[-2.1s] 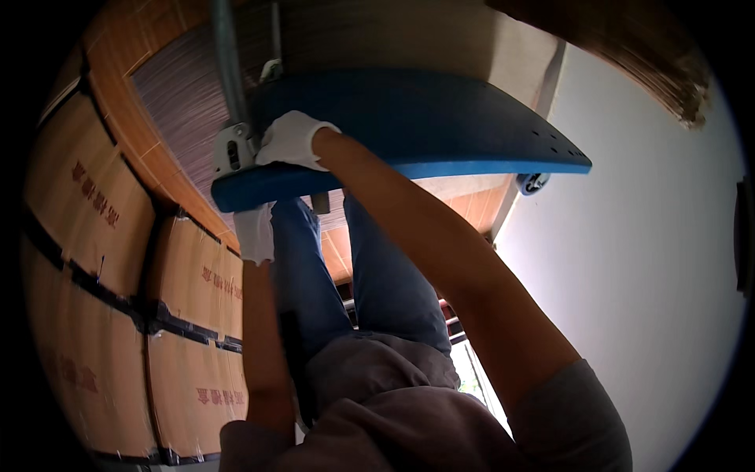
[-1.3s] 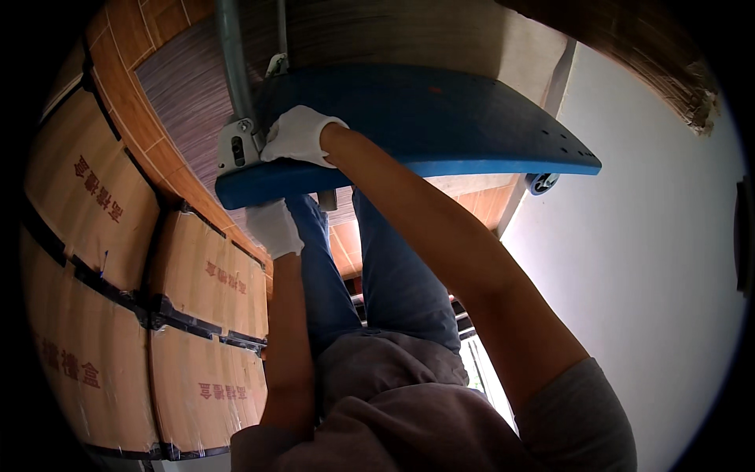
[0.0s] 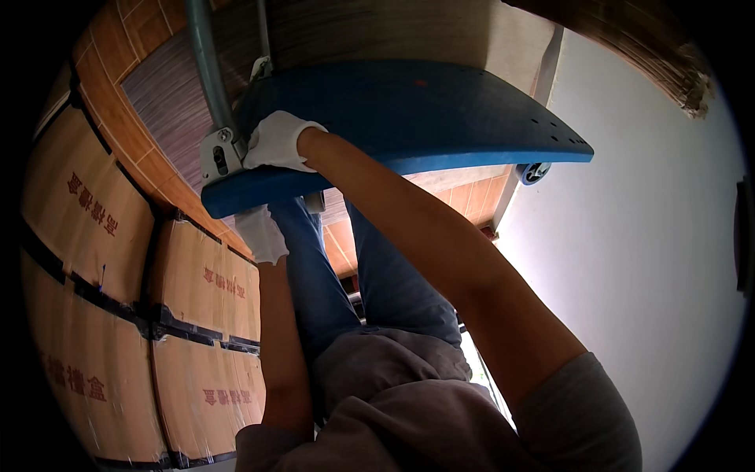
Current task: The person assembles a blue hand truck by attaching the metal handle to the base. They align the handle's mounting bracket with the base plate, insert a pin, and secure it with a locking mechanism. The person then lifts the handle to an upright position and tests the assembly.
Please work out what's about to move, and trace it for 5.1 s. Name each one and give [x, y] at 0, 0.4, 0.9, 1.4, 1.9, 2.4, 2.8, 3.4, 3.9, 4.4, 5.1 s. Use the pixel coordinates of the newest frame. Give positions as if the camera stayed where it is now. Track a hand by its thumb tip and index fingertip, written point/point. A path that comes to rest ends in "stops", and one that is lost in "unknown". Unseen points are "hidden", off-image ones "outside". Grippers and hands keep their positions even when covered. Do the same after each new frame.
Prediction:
blue platform hand truck with metal handle: [395, 116] [392, 118] [400, 119] [401, 118] [396, 119] [394, 121] [395, 118] [280, 180] [278, 175] [275, 177] [310, 136]
left hand: [251, 200]/[258, 197] [257, 196]/[258, 193] [250, 196]/[249, 193] [251, 198]/[248, 195] [260, 191]/[257, 191] [258, 195]/[258, 190] [264, 191]/[258, 192] [250, 196]/[260, 195] [252, 186]/[265, 180] [256, 182]/[274, 179] [208, 243]/[220, 234]
right hand: [251, 168]/[253, 156] [252, 168]/[256, 155] [250, 168]/[253, 154] [246, 168]/[250, 154] [251, 168]/[254, 154] [255, 166]/[253, 155] [254, 166]/[254, 152] [201, 144]/[209, 135] [244, 143]/[261, 132] [233, 147]/[250, 136] outside

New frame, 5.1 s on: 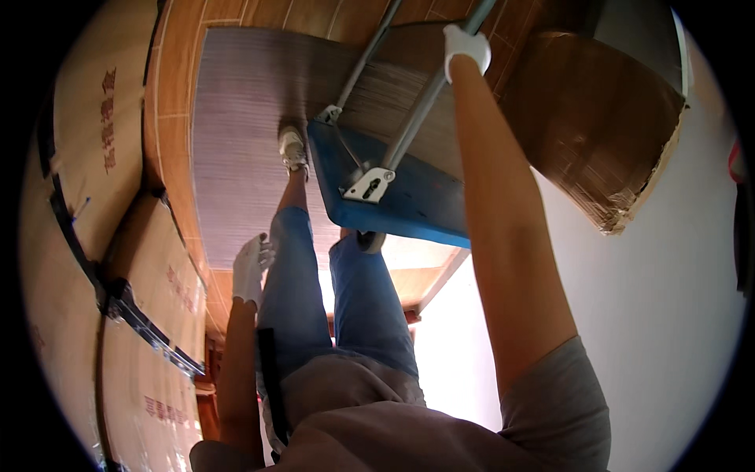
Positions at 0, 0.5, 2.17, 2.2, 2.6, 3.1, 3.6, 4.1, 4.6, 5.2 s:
blue platform hand truck with metal handle: [407, 198] [403, 208] [410, 240] [407, 240] [423, 251] [450, 256] [460, 276] [474, 253] [490, 254] [512, 281]
left hand: [256, 238]/[265, 235] [226, 246]/[236, 246] [150, 243]/[155, 253] [151, 244]/[156, 253] [133, 240]/[142, 244] [160, 238]/[163, 250] [238, 176]/[235, 190] [366, 140]/[347, 143] [597, 207]/[585, 197] [598, 262]/[598, 251]
right hand: [455, 29]/[473, 38] [489, 26]/[482, 34] [417, 362]/[408, 352] [416, 361]/[407, 351] [430, 346]/[422, 334] [480, 334]/[468, 322] [530, 311]/[522, 305] [555, 288]/[551, 286] [571, 279]/[566, 279] [594, 292]/[589, 286]

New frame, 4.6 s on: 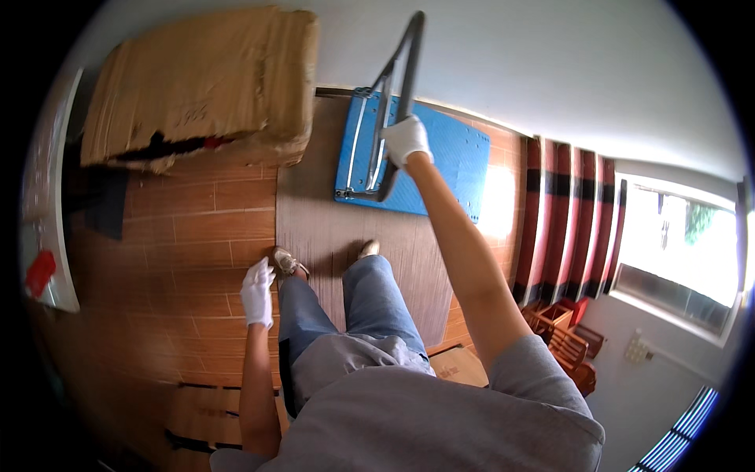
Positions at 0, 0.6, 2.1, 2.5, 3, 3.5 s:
blue platform hand truck with metal handle: [407, 175] [441, 136] [363, 158] [374, 153] [422, 130] [421, 125]
left hand: [264, 266]/[268, 262] [324, 167]/[311, 167] [255, 70]/[226, 69] [265, 75]/[239, 77] [273, 89]/[259, 95] [352, 159]/[351, 138]
right hand: [388, 136]/[394, 135] [384, 126]/[381, 127] [408, 233]/[409, 238] [416, 231]/[416, 236] [437, 207]/[435, 215] [409, 200]/[403, 198]

